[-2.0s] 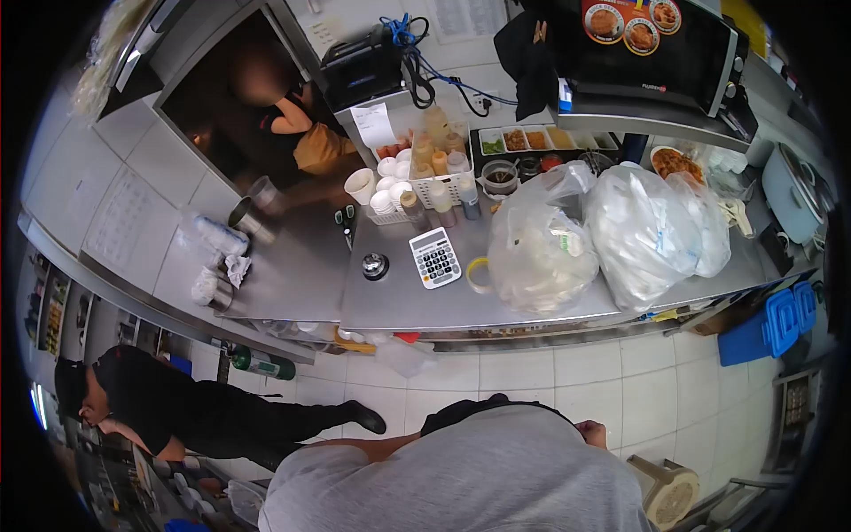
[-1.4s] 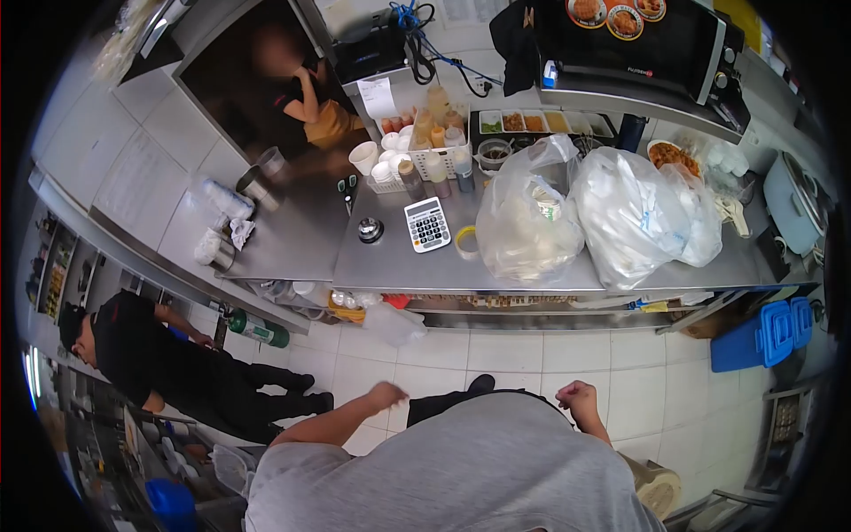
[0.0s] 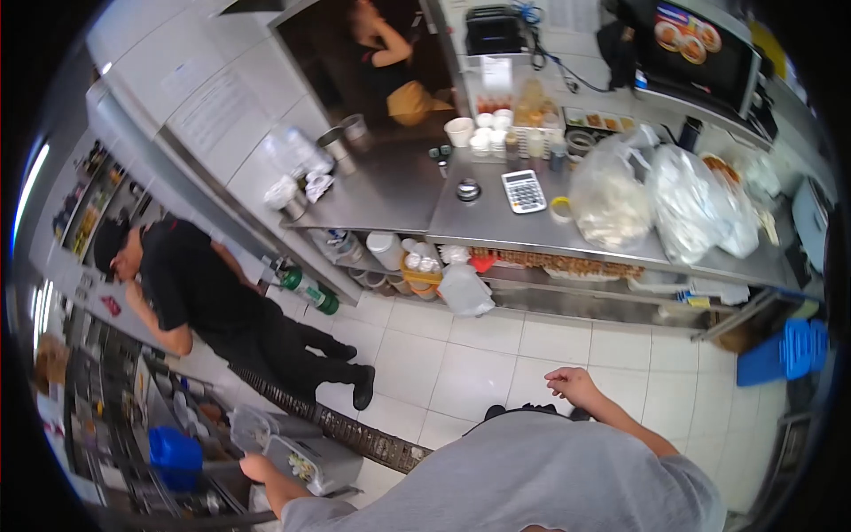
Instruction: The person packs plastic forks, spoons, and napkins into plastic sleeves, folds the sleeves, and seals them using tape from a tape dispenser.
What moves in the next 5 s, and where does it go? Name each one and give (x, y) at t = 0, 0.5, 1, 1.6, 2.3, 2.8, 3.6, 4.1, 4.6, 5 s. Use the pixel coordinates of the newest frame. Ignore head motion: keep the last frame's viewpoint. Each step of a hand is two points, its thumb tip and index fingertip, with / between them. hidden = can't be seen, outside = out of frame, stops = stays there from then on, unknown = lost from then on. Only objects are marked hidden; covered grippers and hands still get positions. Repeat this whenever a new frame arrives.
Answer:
clear plastic sleeve with napkin: hidden hidden hidden (757, 190) (802, 223) (801, 224) (797, 214) (797, 214) (797, 214) (795, 242)
cream plastic spoon: hidden hidden hidden hidden hidden hidden (762, 202) (796, 236) (791, 237) (800, 239)
cream plastic fork: hidden hidden hidden hidden hidden hidden (773, 207) (797, 238) (791, 239) (801, 239)
left hand: (248, 452)/(249, 459) (557, 389)/(548, 375) (749, 327)/(750, 323) (734, 190)/(730, 192) (772, 244)/(772, 240) (780, 251)/(777, 240) (761, 205)/(758, 204) (792, 214)/(790, 219) (778, 228)/(775, 227) (783, 229)/(775, 225)
right hand: (552, 384)/(549, 379) (692, 410)/(690, 404) (758, 414)/(755, 411) (799, 328)/(795, 328) (789, 235)/(781, 237) (781, 247)/(780, 252) (779, 213)/(779, 212) (790, 221)/(789, 217) (802, 249)/(802, 237) (806, 246)/(806, 241)

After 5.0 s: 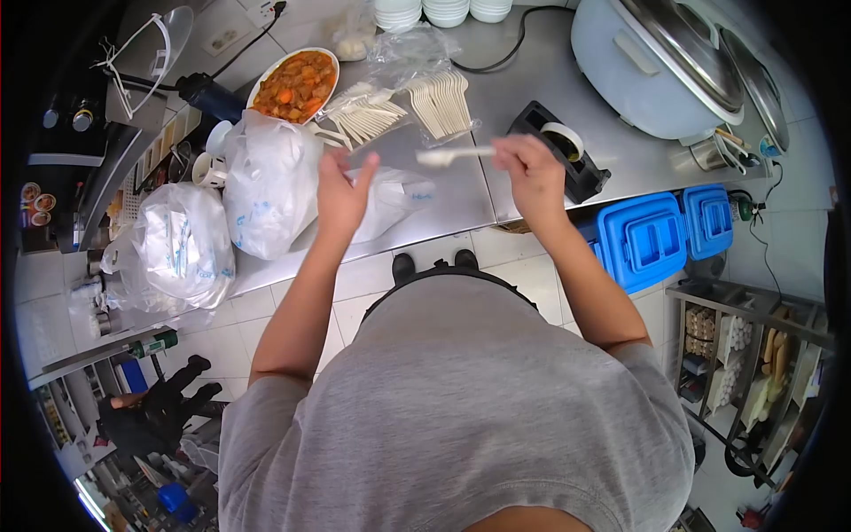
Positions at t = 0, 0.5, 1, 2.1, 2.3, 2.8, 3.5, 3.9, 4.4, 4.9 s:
clear plastic sleeve with napkin: (387, 198) (394, 202) (405, 187) (407, 192) (410, 184) (411, 184) (407, 182) (406, 182) (411, 179) (424, 175)
cream plastic spoon: (455, 154) (398, 197) (408, 200) (406, 203) (408, 201) (411, 196) (405, 203) hidden hidden hidden
cream plastic fork: (460, 153) (400, 197) (410, 200) (409, 203) (410, 201) (414, 196) (408, 203) hidden hidden hidden
left hand: (371, 159)/(352, 157) (436, 188)/(428, 190) (395, 222)/(381, 185) (398, 235)/(377, 181) (398, 233)/(375, 178) (401, 228)/(386, 182) (366, 222)/(363, 218) (361, 193)/(361, 192) (398, 210)/(400, 192) (394, 210)/(395, 189)
right hand: (498, 160)/(494, 147) (442, 185)/(443, 187) (460, 166)/(462, 151) (445, 210)/(429, 189) (407, 222)/(396, 189) (452, 209)/(456, 171) (474, 190)/(476, 191) (473, 172)/(479, 175) (462, 180)/(464, 162) (593, 158)/(586, 171)

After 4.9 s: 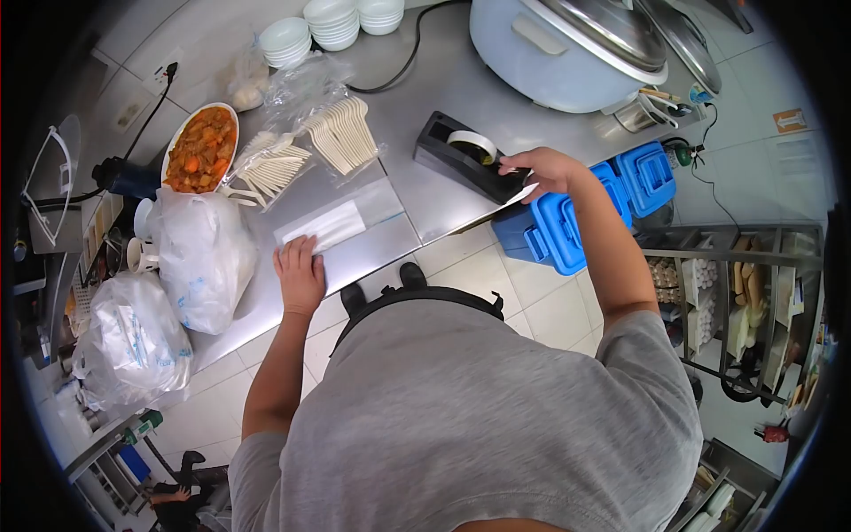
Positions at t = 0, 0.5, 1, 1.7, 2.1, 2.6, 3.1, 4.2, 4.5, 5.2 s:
clear plastic sleeve with napkin: (335, 222) (337, 221) (337, 221) (338, 223) (337, 224) (337, 224) (329, 231) (312, 231) stops
strip of clear tape: hidden hidden hidden (533, 182) (530, 193) (507, 222) (405, 220) (313, 244) (314, 241) (307, 223)
left hand: (318, 259)/(313, 238) (320, 258)/(316, 237) (320, 258)/(316, 238) (321, 259)/(318, 238) (321, 258)/(318, 238) (321, 259)/(318, 238) (320, 263)/(302, 236) (300, 253)/(301, 251) (301, 248)/(301, 246) (292, 227)/(292, 233)
right hand: (507, 158)/(504, 171) (523, 173)/(520, 170) (544, 177)/(543, 163) (546, 175)/(543, 179) (553, 189)/(554, 193) (522, 212)/(519, 213) (417, 208)/(420, 206) (324, 236)/(325, 235) (326, 237)/(327, 236) (317, 219)/(322, 221)

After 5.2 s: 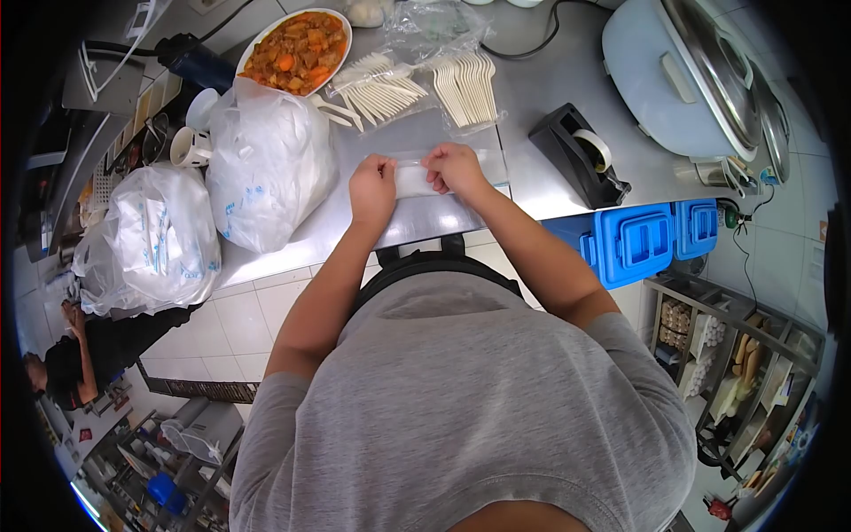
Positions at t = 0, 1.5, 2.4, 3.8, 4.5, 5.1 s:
clear plastic sleeve with napkin: (415, 176) (435, 218) (599, 198) (588, 187) (569, 189) (593, 206)
strip of clear tape: hidden hidden hidden hidden (634, 202) (601, 227)
left hand: (393, 161)/(388, 167) (438, 237)/(440, 217) (537, 185)/(521, 164) (572, 190)/(567, 185) (557, 197)/(552, 184) (568, 206)/(571, 199)
right hand: (424, 162)/(428, 165) (559, 161)/(558, 164) (614, 161)/(607, 149) (622, 174)/(618, 154) (646, 208)/(636, 210) (609, 233)/(601, 234)

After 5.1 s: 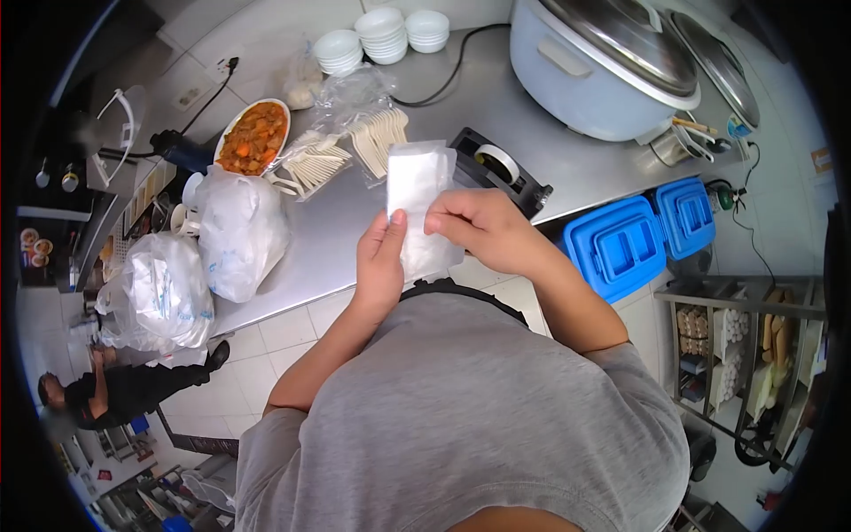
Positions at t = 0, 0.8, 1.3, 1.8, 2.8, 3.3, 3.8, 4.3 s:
clear plastic sleeve with napkin: (420, 206) (149, 272) (165, 283) hidden hidden hidden hidden hidden
clear plastic sleeve with napkin: hidden hidden hidden (170, 220) (320, 212) (341, 202) stops
cream plastic spoon: hidden hidden hidden hidden hidden hidden (338, 168) (371, 242)
cream plastic fork: hidden hidden hidden hidden hidden (400, 132) (331, 174) (377, 242)
left hand: (399, 214)/(417, 208) (160, 285)/(160, 278) (171, 275)/(155, 268) (157, 246)/(175, 226) (344, 212)/(332, 209) (294, 159)/(296, 150) (304, 181)/(315, 178) (341, 223)/(366, 228)
right hand: (434, 225)/(439, 230) (262, 222)/(261, 220) (241, 213)/(243, 212) (213, 205)/(215, 198) (399, 141)/(408, 140) (404, 134)/(408, 132) (361, 153)/(363, 144) (403, 240)/(406, 240)

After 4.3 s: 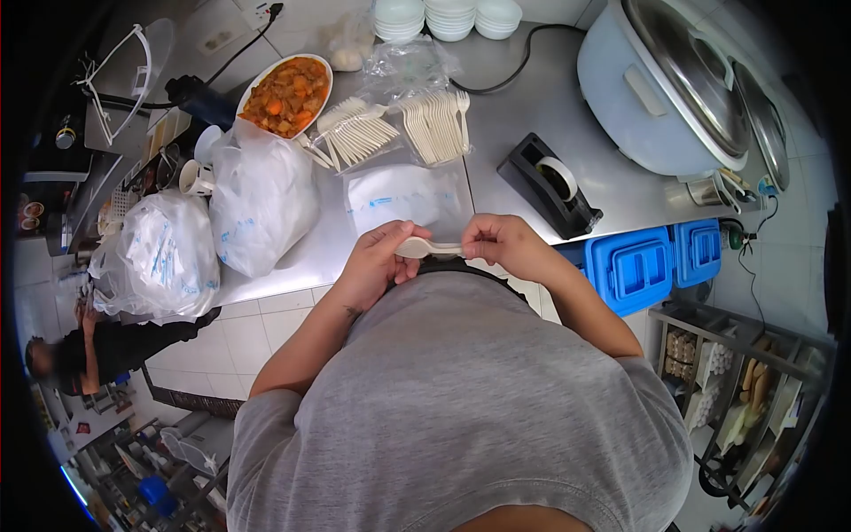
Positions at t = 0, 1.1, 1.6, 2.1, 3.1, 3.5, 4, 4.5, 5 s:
clear plastic sleeve with napkin: (403, 198) (403, 211) (396, 222) (411, 218) (414, 217) (412, 217) (407, 218) (403, 207) (397, 212)
cream plastic spoon: (433, 247) (489, 204) (447, 215) (411, 226) (412, 234) (411, 231) (408, 224) (397, 224) hidden
cream plastic fork: (440, 249) (494, 205) (452, 216) (415, 226) (415, 234) (413, 232) (411, 224) (401, 225) hidden
left hand: (406, 223)/(428, 230) (451, 200)/(431, 196) (453, 207)/(441, 204) (397, 245)/(381, 200) (413, 259)/(399, 197) (410, 257)/(401, 194) (397, 263)/(390, 225) (347, 229)/(349, 228) (348, 210)/(347, 206)
right hand: (467, 251)/(471, 251) (520, 209)/(521, 210) (434, 205)/(434, 207) (471, 195)/(468, 183) (424, 226)/(442, 191) (446, 232)/(438, 215) (432, 243)/(438, 207) (462, 228)/(461, 223) (454, 203)/(459, 203)

